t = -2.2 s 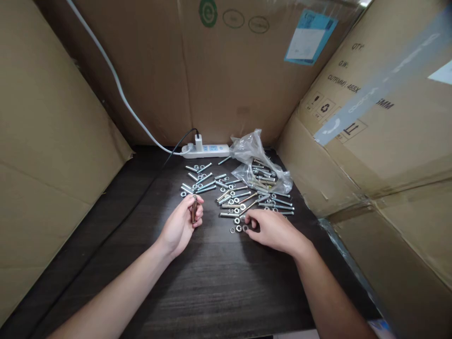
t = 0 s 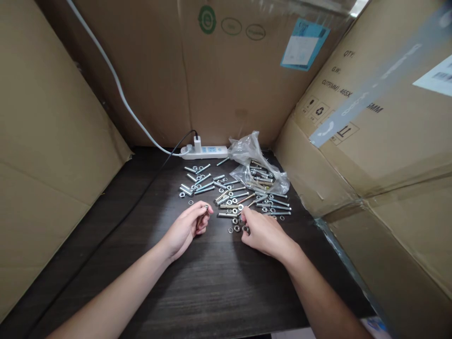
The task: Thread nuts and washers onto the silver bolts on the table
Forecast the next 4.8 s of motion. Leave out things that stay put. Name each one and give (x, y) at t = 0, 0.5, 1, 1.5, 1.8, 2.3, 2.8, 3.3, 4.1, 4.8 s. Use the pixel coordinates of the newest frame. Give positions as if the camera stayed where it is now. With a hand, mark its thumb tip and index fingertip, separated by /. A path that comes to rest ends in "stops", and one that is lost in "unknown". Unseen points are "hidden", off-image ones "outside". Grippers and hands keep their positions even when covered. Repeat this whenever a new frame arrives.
brass-tinted long bolt: (203, 213) (203, 213) (203, 213) (207, 216) (214, 226) (213, 225) (209, 219) stops
flat metal washer: hidden hidden hidden (239, 217) (222, 224) (220, 223) (212, 217) (216, 222) (214, 220) (214, 219)
thin lock washer: (230, 231) (230, 231) (230, 231) (230, 231) hidden hidden hidden hidden (218, 219) (215, 219)
left hand: (207, 209)/(211, 214) (208, 209)/(211, 214) (208, 210)/(211, 214) (212, 213)/(215, 218) (223, 227)/(226, 233) (221, 227)/(225, 225) (216, 218)/(220, 220) (219, 223)/(222, 226) (219, 222)/(223, 223) (217, 220)/(221, 222)
right hand: (248, 232)/(245, 223) (249, 230)/(246, 223) (250, 231)/(246, 223) (241, 224)/(241, 224) (225, 226)/(228, 226) (229, 222)/(222, 222) (234, 233)/(232, 232) (234, 235)/(231, 235) (228, 227)/(216, 216) (239, 234)/(237, 231)

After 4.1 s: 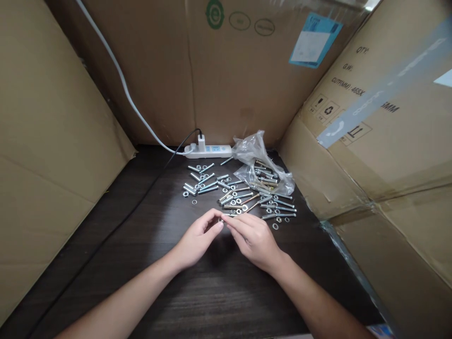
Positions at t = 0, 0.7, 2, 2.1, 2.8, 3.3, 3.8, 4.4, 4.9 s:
silver hex nut: hidden (240, 230) (228, 224) (228, 224) (229, 223) (228, 225) (226, 223) (225, 221) (229, 223)
right hand: (233, 228)/(220, 217) (243, 235)/(241, 231) (233, 230)/(228, 223) (232, 228)/(230, 226) (232, 230)/(227, 223) (236, 229)/(228, 225) (234, 233)/(229, 233) (234, 231)/(228, 229) (233, 230)/(226, 221)

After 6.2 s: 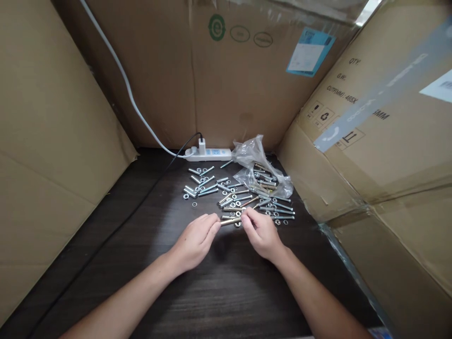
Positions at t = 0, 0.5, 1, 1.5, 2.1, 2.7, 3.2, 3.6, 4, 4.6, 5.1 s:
brass-tinted long bolt: (231, 221) (230, 216) (262, 169) (258, 168) hidden hidden hidden hidden hidden hidden hidden
brass-tinted long bolt: (229, 218) (229, 218) (229, 218) (229, 218) (229, 218) (233, 211) (230, 219) (223, 209) (206, 211) (213, 212) (217, 213)
left hand: (220, 223)/(217, 235) (224, 228)/(220, 237) (218, 228)/(221, 233) (213, 223)/(218, 228) (222, 223)/(225, 215) (224, 217)/(224, 214) (228, 222)/(230, 221) (214, 207)/(215, 210) (211, 199)/(211, 200) (220, 208)/(220, 211) (222, 210)/(223, 213)
right hand: (242, 217)/(245, 227) (231, 223)/(228, 221) (267, 175)/(266, 173) (265, 173)/(260, 171) (255, 212)/(248, 210) (248, 212)/(243, 209) (240, 217)/(233, 218) (251, 211)/(245, 213) (243, 227)/(239, 222) (249, 227)/(245, 223) (248, 229)/(249, 224)

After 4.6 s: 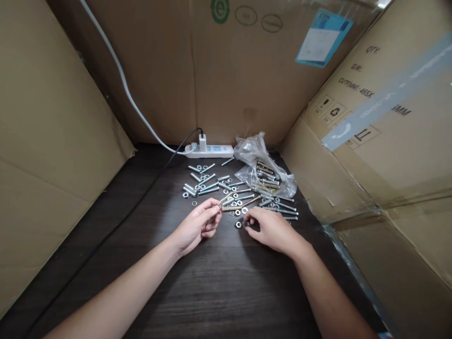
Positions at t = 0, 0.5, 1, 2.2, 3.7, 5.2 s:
brass-tinted long bolt: (214, 213) (218, 214) (218, 214) (220, 217) (223, 217) (227, 222)
flat metal washer: (246, 224) (248, 226) (248, 226) (248, 224) (243, 217) (231, 222)
left hand: (222, 209)/(221, 211) (224, 211)/(224, 214) (225, 211)/(224, 215) (226, 214)/(226, 218) (228, 216)/(228, 222) (231, 222)/(232, 227)
right hand: (251, 228)/(247, 224) (250, 229)/(251, 224) (250, 230)/(251, 226) (251, 227)/(252, 222) (246, 226)/(248, 228) (238, 228)/(233, 218)

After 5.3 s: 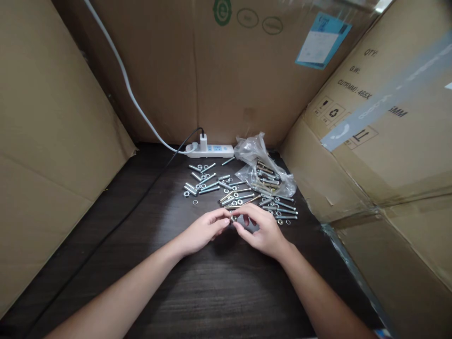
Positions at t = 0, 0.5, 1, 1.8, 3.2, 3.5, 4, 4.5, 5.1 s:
brass-tinted long bolt: (227, 220) (227, 219) (227, 220) (225, 221) (226, 222) (226, 222) (226, 223) (237, 214) (238, 215)
left hand: (231, 220)/(232, 225) (234, 222)/(234, 223) (233, 225)/(233, 223) (229, 227)/(233, 222) (229, 229)/(233, 224) (228, 229)/(233, 223) (229, 229)/(233, 224) (226, 217)/(224, 228) (226, 215)/(222, 228)
right hand: (238, 226)/(231, 216) (236, 224)/(235, 218) (237, 227)/(233, 218) (237, 224)/(229, 217) (237, 228)/(232, 219) (235, 227)/(232, 220) (234, 224)/(232, 223) (249, 210)/(248, 213) (253, 208)/(259, 222)

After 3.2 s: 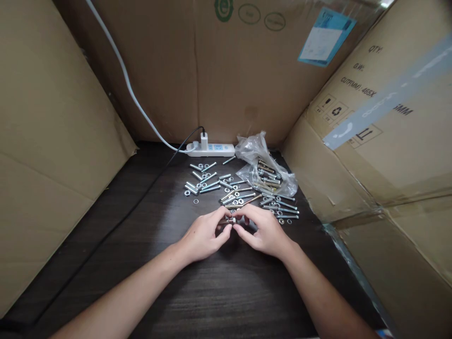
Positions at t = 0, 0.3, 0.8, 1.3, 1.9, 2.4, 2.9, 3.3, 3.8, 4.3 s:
brass-tinted long bolt: (227, 221) (227, 221) (227, 222) (238, 213) (239, 214) (241, 209) (263, 165) (261, 165) hidden hidden
left hand: (230, 229)/(234, 223) (229, 228)/(234, 222) (231, 228)/(234, 223) (227, 216)/(225, 228) (227, 214)/(223, 227) (227, 215)/(224, 224) (224, 217)/(224, 225) (219, 215)/(227, 210) (222, 216)/(226, 212) (222, 212)/(223, 211)
right hand: (238, 228)/(233, 218) (237, 226)/(233, 220) (235, 223)/(234, 223) (251, 210)/(250, 213) (254, 207)/(261, 221) (259, 200)/(261, 212) (263, 170)/(269, 176) (260, 171)/(262, 175) (257, 200)/(252, 199) (249, 207)/(245, 204)

